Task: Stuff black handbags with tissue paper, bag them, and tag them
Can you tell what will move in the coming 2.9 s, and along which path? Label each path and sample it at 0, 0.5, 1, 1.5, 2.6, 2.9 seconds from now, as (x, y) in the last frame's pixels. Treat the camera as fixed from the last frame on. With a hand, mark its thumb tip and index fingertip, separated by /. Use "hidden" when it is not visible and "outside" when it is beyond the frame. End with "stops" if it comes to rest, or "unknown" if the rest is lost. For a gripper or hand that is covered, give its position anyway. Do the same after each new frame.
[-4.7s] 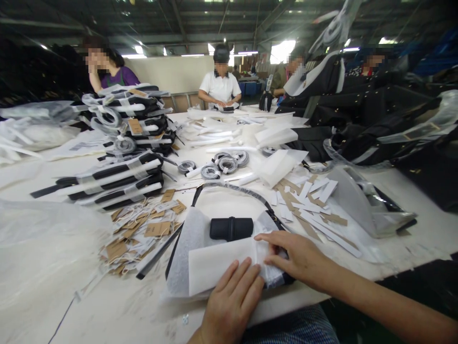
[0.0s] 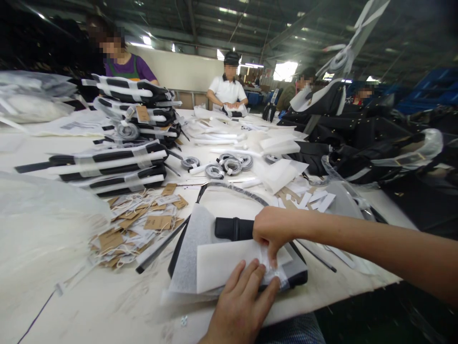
black handbag with white padding: (236, 250) (238, 252) (238, 251) (239, 252) (244, 240) (242, 240)
translucent paper strip: (274, 263) (274, 253) (269, 255) (279, 267) (279, 246) (278, 244)
left hand: (268, 295)/(279, 280) (267, 295)/(279, 280) (268, 298)/(282, 283) (259, 297)/(274, 280) (229, 286)/(237, 257) (227, 281)/(240, 259)
right hand: (272, 267)/(271, 246) (260, 211)/(260, 208) (260, 235)/(250, 216) (289, 283)/(276, 262) (298, 253)/(279, 246) (268, 256)/(256, 235)

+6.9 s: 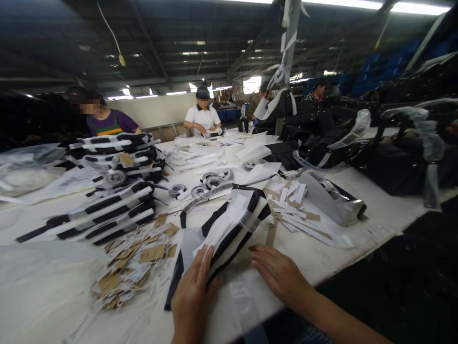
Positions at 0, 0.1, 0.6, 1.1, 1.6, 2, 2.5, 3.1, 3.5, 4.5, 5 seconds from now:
black handbag with white padding: (220, 239) (221, 235) (218, 222) (233, 240) (242, 264) (240, 261) (244, 263) (243, 268) (244, 271) hidden hidden
translucent paper strip: (244, 212) (241, 210) (233, 201) (261, 234) (278, 262) (275, 260) (270, 263) (272, 274) (276, 275) hidden hidden
translucent paper strip: (243, 301) (241, 299) (233, 298) (224, 251) (219, 222) (215, 223) (218, 274) (224, 284) (226, 274) (211, 223) (211, 224)
left hand: (207, 272)/(209, 250) (204, 269)/(205, 246) (199, 263)/(196, 240) (206, 283)/(219, 267) (232, 297)/(240, 291) (233, 298)/(240, 291) (228, 302)/(235, 290) stops
right hand: (255, 263)/(249, 259) (244, 271)/(235, 254) (229, 248)/(222, 235) unknown

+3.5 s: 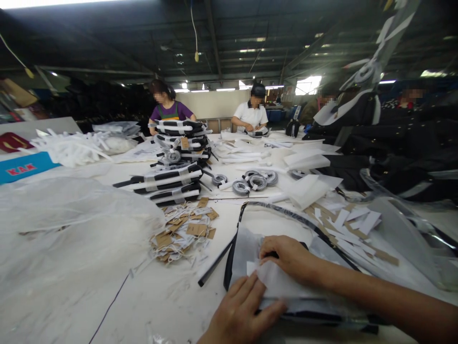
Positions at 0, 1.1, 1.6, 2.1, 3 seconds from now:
black handbag with white padding: (297, 285) hidden hidden hidden (293, 267)
translucent paper strip: (343, 308) hidden hidden hidden (337, 283)
translucent paper strip: (270, 277) (251, 221) (251, 221) (256, 232) (259, 261)
right hand: (264, 259)/(262, 262) (254, 212)/(256, 210) (257, 205)/(253, 204) (259, 228)/(253, 230) (268, 281)/(261, 282)

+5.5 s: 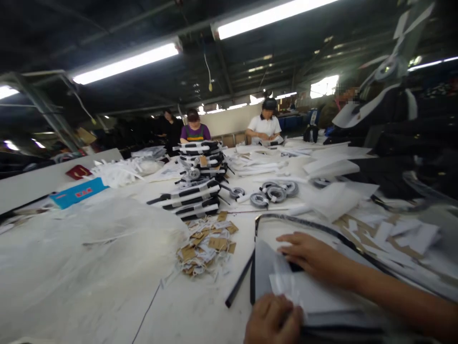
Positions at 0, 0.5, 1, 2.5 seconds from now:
black handbag with white padding: (315, 287) (316, 265) (319, 268) (307, 266)
translucent paper strip: hidden (362, 274) (367, 278) (351, 269)
translucent paper strip: hidden outside outside (285, 281)
right hand: (288, 256)/(280, 254) outside outside (285, 279)/(290, 283)

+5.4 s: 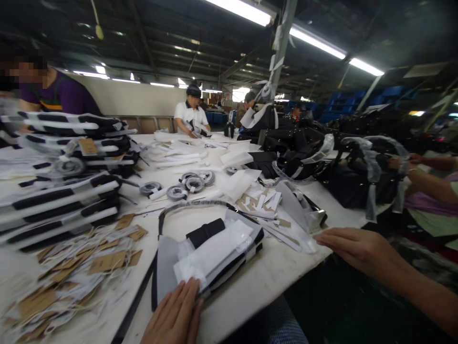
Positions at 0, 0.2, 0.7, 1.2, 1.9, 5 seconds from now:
black handbag with white padding: (209, 250) (217, 246) (226, 258) (228, 251) (224, 245) (211, 245)
translucent paper strip: (241, 237) (247, 235) (257, 241) (259, 238) (255, 234) (239, 233)
translucent paper strip: (189, 270) (197, 269) (203, 267) (211, 269) (208, 263) (190, 266)
piece of clear tape: (312, 243) (271, 277) (187, 274) (192, 272) (191, 258) hidden
left hand: (194, 305)/(194, 281) (191, 303)/(189, 282) (175, 300)/(186, 283) (176, 301)/(189, 279) (185, 308)/(196, 283) unknown
right hand: (327, 247)/(314, 243) (280, 278)/(270, 277) (195, 277)/(198, 269) (194, 271)/(193, 264) (183, 251)/(190, 237) unknown

